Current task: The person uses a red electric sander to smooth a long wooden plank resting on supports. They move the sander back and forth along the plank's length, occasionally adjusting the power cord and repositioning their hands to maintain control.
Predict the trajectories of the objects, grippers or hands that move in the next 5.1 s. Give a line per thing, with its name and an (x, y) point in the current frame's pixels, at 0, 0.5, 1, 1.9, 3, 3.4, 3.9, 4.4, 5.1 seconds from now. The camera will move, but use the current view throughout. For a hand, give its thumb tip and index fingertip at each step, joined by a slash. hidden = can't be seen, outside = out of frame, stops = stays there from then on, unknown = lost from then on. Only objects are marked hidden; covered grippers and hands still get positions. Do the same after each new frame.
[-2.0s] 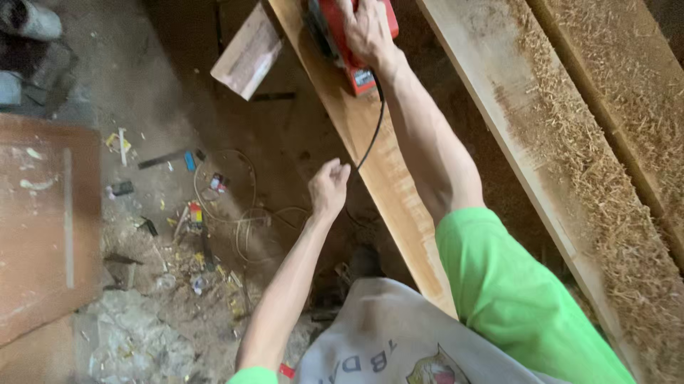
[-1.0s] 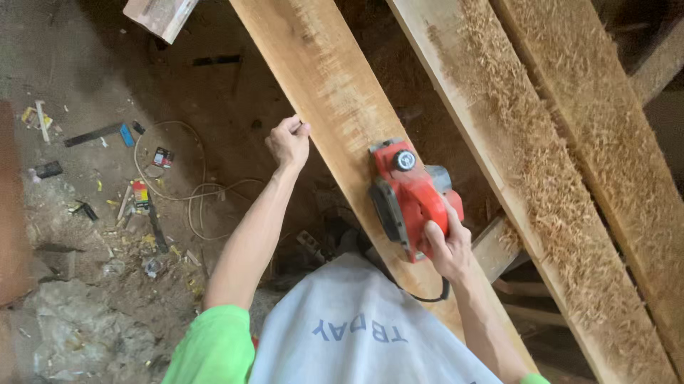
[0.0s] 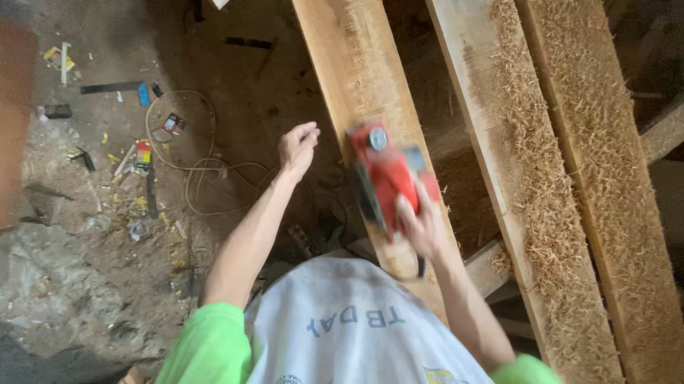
red electric planer (sander): (388, 180) (365, 139) outside (368, 73) outside outside outside outside outside
black power cord: (407, 279) (387, 240) (336, 94) (380, 186) outside outside (350, 69) outside (345, 41)
left hand: (314, 134)/(313, 125) (303, 141)/(305, 130) (284, 154)/(283, 141) (301, 48)/(296, 42) outside outside outside outside outside
right hand: (399, 200)/(404, 173) (371, 146)/(385, 121) outside (365, 78)/(384, 49) outside outside (373, 3)/outside outside outside

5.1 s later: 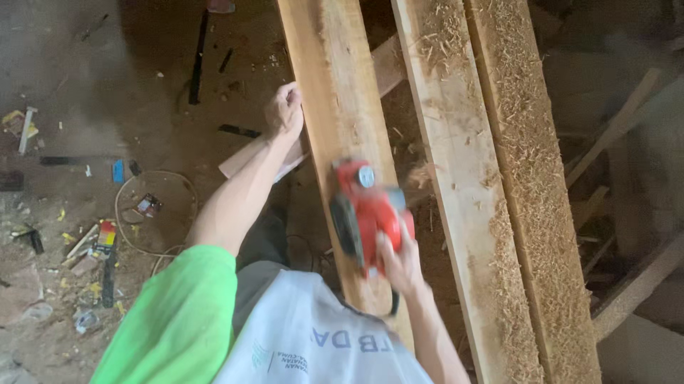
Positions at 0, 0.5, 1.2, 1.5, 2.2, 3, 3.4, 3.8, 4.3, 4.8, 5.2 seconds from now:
red electric planer (sander): (369, 215) (351, 170) (326, 139) (344, 253) (315, 39) (419, 273) (424, 221) (380, 52) outside outside (350, 127)
black power cord: (387, 316) (365, 272) (348, 234) (360, 349) (332, 141) (413, 365) (422, 321) (374, 162) (317, 21) (340, 108) (355, 220)
left hand: (298, 90)/(297, 87) (277, 88)/(296, 90) (236, 97)/(260, 97) (245, 115)/(268, 118) (251, 120)/(264, 124) (327, 116)/(295, 99) (322, 112)/(294, 99) (294, 37)/(278, 38) (296, 34)/(283, 36) (283, 45)/(281, 46) (261, 38)/(282, 52)
right hand: (381, 237)/(383, 216) (358, 174)/(368, 153) (325, 142)/(336, 116) (346, 277)/(357, 246) (318, 12)/outside (414, 303)/(433, 279) (414, 242)/(431, 220) (376, 46)/(394, 32) outside outside (351, 143)/(364, 120)

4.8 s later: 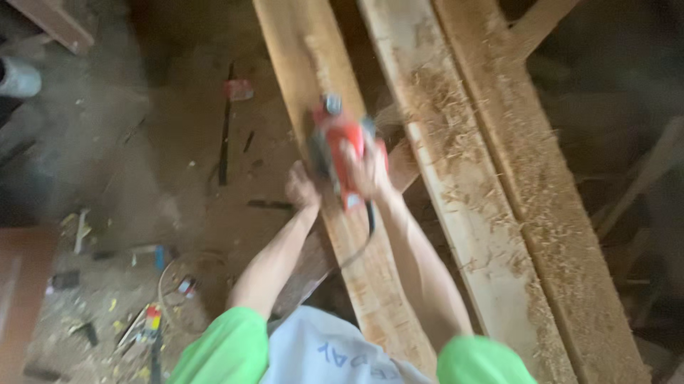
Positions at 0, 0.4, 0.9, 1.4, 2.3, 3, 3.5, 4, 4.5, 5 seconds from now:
red electric planer (sander): (344, 149) (373, 266) (318, 108) (306, 74) (310, 146) (387, 216) (411, 247) (335, 55) (327, 57) (349, 198)
black power cord: (362, 249) (389, 369) (339, 211) (329, 189) (337, 244) (407, 316) (417, 352) (347, 169) (343, 175) (367, 289)
left hand: (301, 165)/(299, 161) (281, 164)/(300, 165) (285, 171)/(292, 171) (257, 175)/(280, 174) (259, 203)/(277, 201) (324, 159)/(304, 145) (334, 161)/(320, 147) (325, 165)/(308, 158) (317, 163)/(306, 153) (290, 204)/(287, 193)
right hand: (344, 145)/(344, 132) (376, 286)/(386, 255) (313, 97)/(324, 80) (302, 52)/(313, 46) (307, 143)/(317, 122) (389, 233)/(403, 208) (414, 269)/(428, 245) (329, 34)/(342, 21) (319, 37)/(329, 30) (353, 192)/(358, 178)

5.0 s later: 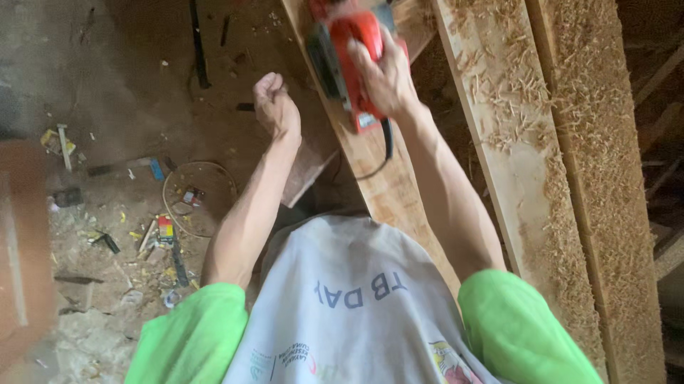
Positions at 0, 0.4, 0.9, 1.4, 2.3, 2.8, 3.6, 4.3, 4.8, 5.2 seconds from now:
red electric planer (sander): (351, 59) (381, 190) (336, 71) (370, 90) (386, 111) (339, 10) outside outside outside outside
black power cord: (376, 171) (400, 285) (369, 171) (365, 178) (371, 214) (293, 146) (256, 71) outside outside outside
left hand: (280, 86)/(274, 72) (298, 146)/(293, 138) (353, 203)/(354, 180) (351, 210)/(343, 189) (368, 255)/(360, 245) (216, 177)/(213, 179) (170, 21)/(169, 17) outside outside outside
right hand: (356, 47)/(360, 31) (384, 205)/(391, 173) (327, 53)/(340, 38) (366, 73)/(377, 52) (379, 107)/(405, 75) (339, 7)/outside outside outside outside outside

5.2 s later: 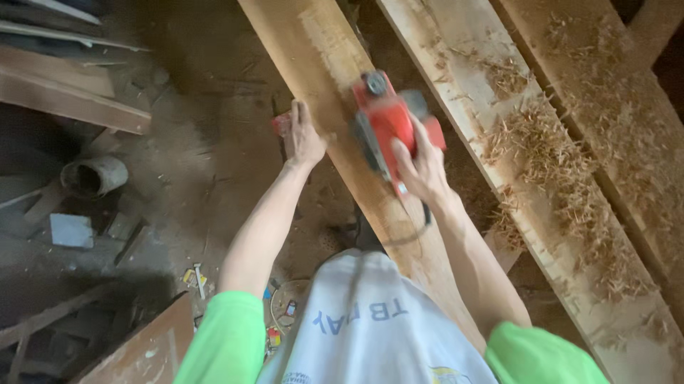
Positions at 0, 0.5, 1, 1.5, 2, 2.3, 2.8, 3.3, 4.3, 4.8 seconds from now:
red electric planer (sander): (389, 130) (389, 127) outside (396, 192) (377, 157) (340, 98) outside outside (318, 114) outside
black power cord: (408, 239) (399, 237) (336, 114) (413, 279) (408, 257) (374, 203) (310, 97) (283, 60) (345, 204) (291, 68)
left hand: (334, 131)/(302, 95) (335, 138)/(300, 88) (333, 137)/(299, 91) (305, 109)/(290, 87) (293, 99)/(291, 92) (278, 74)/(273, 69) (262, 58)/(274, 66) (259, 59)/(272, 66) (279, 114)/(289, 117) (258, 72)/(262, 78)
right hand: (397, 146)/(409, 115) (398, 140)/(413, 111) outside (409, 222)/(416, 186) (381, 176)/(391, 146) (337, 107)/(352, 78) outside outside (324, 125)/(333, 106) outside

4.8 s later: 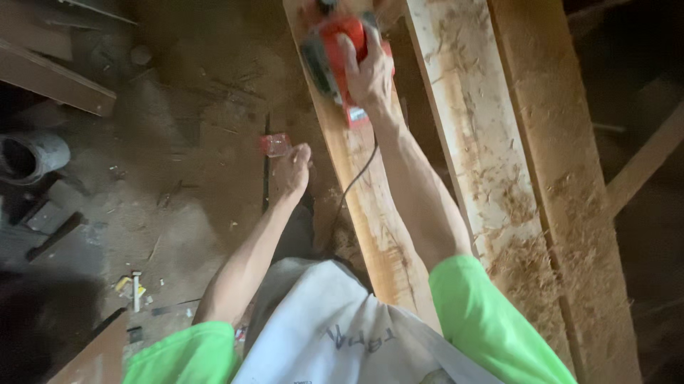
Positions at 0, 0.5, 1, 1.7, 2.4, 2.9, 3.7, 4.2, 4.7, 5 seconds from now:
red electric planer (sander): (344, 59) (419, 214) (428, 231) outside (374, 192) (386, 265) (327, 45) outside (423, 185) (445, 290)
black power cord: (359, 175) (418, 317) (425, 332) (351, 118) (394, 288) (402, 357) (345, 158) (345, 118) (418, 291) (440, 375)
left hand: (307, 147)/(304, 146) (349, 152)/(331, 111) (350, 154)/(330, 112) (356, 157)/(336, 115) (316, 160)/(312, 149) (318, 193)/(317, 183) (325, 149)/(316, 141) (320, 136)/(309, 129) (354, 160)/(347, 130) (362, 175)/(348, 131)
right hand: (343, 38)/(357, 20) (419, 237)/(437, 212) (429, 253)/(444, 229) outside (382, 202)/(389, 173) (394, 291)/(401, 262) (320, 28)/(334, 14) outside (417, 203)/(434, 180) (443, 318)/(457, 292)

